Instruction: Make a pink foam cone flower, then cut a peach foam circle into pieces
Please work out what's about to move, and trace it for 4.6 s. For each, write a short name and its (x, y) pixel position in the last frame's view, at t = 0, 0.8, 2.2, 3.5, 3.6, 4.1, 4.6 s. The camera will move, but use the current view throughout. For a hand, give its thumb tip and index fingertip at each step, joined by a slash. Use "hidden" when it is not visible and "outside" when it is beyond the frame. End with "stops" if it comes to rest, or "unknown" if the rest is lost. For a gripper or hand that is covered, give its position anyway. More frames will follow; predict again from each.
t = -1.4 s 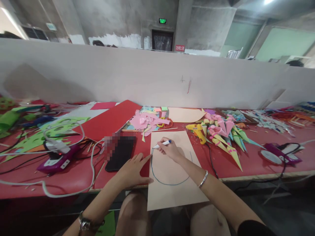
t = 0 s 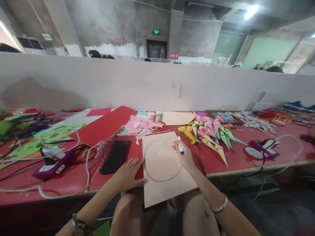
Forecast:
white marker with blue end: (180, 146) (179, 163) (178, 158) (171, 153) (167, 153) (154, 157) (154, 155)
left hand: (148, 180)/(144, 160) (133, 163)/(138, 159) (138, 159)/(144, 158) (137, 168)/(140, 161) (136, 166)/(139, 162) (137, 160)/(136, 163) (136, 160)/(136, 162)
right hand: (175, 145)/(173, 145) (174, 170)/(172, 164) (177, 165)/(174, 163) (168, 151)/(167, 152) (163, 153)/(163, 153) (152, 157)/(153, 158) (151, 156)/(152, 157)

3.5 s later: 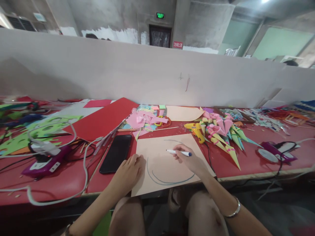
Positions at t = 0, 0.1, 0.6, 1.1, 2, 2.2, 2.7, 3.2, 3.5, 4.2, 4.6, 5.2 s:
white marker with blue end: (179, 153) (174, 153) (160, 156) (159, 154) (171, 144) (175, 143) (179, 143) (160, 146) (161, 146) (159, 155) (159, 160) (159, 152)
left hand: (140, 167)/(143, 159) (140, 164)/(142, 159) (140, 158)/(139, 160) stops
right hand: (176, 150)/(174, 151) (171, 152)/(170, 152) (158, 157)/(158, 158) (157, 154)/(157, 156) (169, 143)/(169, 144) (173, 143)/(174, 144) (177, 142)/(176, 142) (158, 143)/(158, 146) (159, 144)/(159, 147) (157, 153)/(158, 156) (158, 158)/(158, 162) (157, 150)/(157, 154)

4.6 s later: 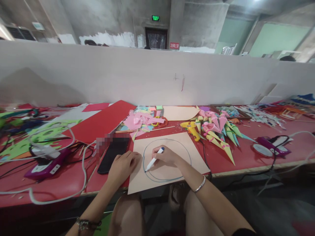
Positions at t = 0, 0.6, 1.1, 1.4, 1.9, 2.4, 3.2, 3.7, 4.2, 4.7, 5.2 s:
peach foam sheet with drawn blue circle: (167, 159) (167, 159) (167, 159) (167, 159) (167, 159) (169, 162) (163, 167) (154, 155) (154, 148) stops
white marker with blue end: (155, 159) (154, 152) (157, 157) (156, 151) (157, 148) (187, 150) (188, 156) (187, 151) (183, 154) (189, 147) (177, 133)
left hand: (135, 159)/(137, 157) (135, 158)/(137, 157) (134, 159)/(137, 157) (134, 159)/(137, 157) (134, 158)/(136, 157) (135, 160)/(138, 155) (123, 176)/(134, 169) (123, 140)/(130, 137) (130, 134)/(133, 134) (161, 155)/(165, 149) (164, 152)/(165, 150)
right hand: (154, 157)/(154, 161) (152, 150)/(153, 153) (156, 151)/(154, 158) (156, 144)/(151, 151) (154, 151)/(149, 150) (191, 156)/(180, 153) (188, 161)/(181, 158) (183, 159)/(179, 152) (178, 165)/(176, 156) (184, 147)/(180, 146) (171, 132)/(170, 133)

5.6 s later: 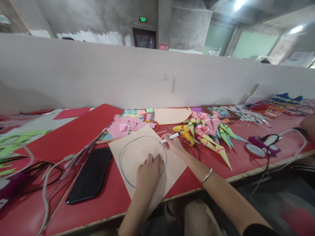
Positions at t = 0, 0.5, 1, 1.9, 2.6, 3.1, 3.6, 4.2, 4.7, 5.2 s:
white marker with blue end: (170, 138) (172, 136) (171, 137) (170, 136) (170, 137) (171, 138) (173, 140) (174, 142) (177, 146) (182, 161)
left hand: (156, 163)/(158, 155) (155, 163)/(157, 156) (156, 164)/(158, 155) (158, 164)/(163, 155) (159, 164)/(163, 156) (159, 164)/(163, 155) (160, 163)/(163, 156) (160, 163)/(163, 156) (159, 163)/(162, 156) (161, 184)/(158, 167)
right hand: (163, 136)/(163, 140) (162, 137)/(166, 139) (161, 137)/(166, 139) (164, 138)/(169, 141) (164, 139)/(169, 142) (165, 141)/(170, 144) (166, 143)/(171, 145) (167, 145)/(172, 147) (168, 148)/(173, 152) (171, 160)/(171, 159)

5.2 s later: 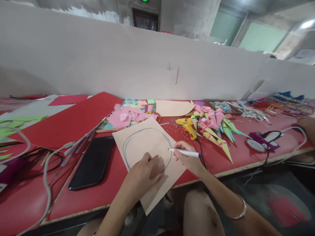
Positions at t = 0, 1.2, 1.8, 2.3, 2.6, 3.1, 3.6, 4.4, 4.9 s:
white marker with blue end: (185, 153) (181, 169) (184, 162) (185, 153) (184, 147) (184, 146) (185, 152) (181, 165) (177, 179)
right hand: (174, 151)/(174, 150) (170, 171)/(172, 172) (174, 164)/(176, 165) (176, 153)/(179, 155) (176, 148)/(180, 149) (176, 146)/(180, 148) (176, 151)/(180, 153) (171, 164)/(171, 164) (172, 179)/(168, 166)

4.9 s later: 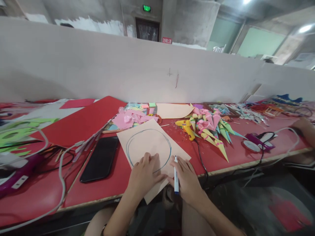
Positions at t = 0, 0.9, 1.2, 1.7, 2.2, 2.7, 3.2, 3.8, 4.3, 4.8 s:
peach foam sheet with drawn blue circle: (149, 150) (146, 155) (144, 159) (148, 157) (148, 155) stops
white marker with blue end: (176, 175) (173, 185) (181, 176) (178, 167) (182, 158) (173, 163) (173, 161) (173, 160) (178, 154) (183, 147)
left hand: (163, 173)/(158, 157) (125, 176)/(135, 162) (126, 186)/(137, 170) (134, 181)/(147, 170) (139, 175)/(139, 163) (144, 172)/(142, 160) (145, 173)/(148, 160) stops
right hand: (172, 175)/(169, 164) (170, 184)/(166, 175) (176, 177)/(172, 170) (173, 169)/(169, 163) (174, 155)/(169, 153) (163, 160)/(167, 163) (164, 158)/(169, 164) (165, 158)/(171, 164) (172, 152)/(176, 157) (177, 146)/(181, 151)

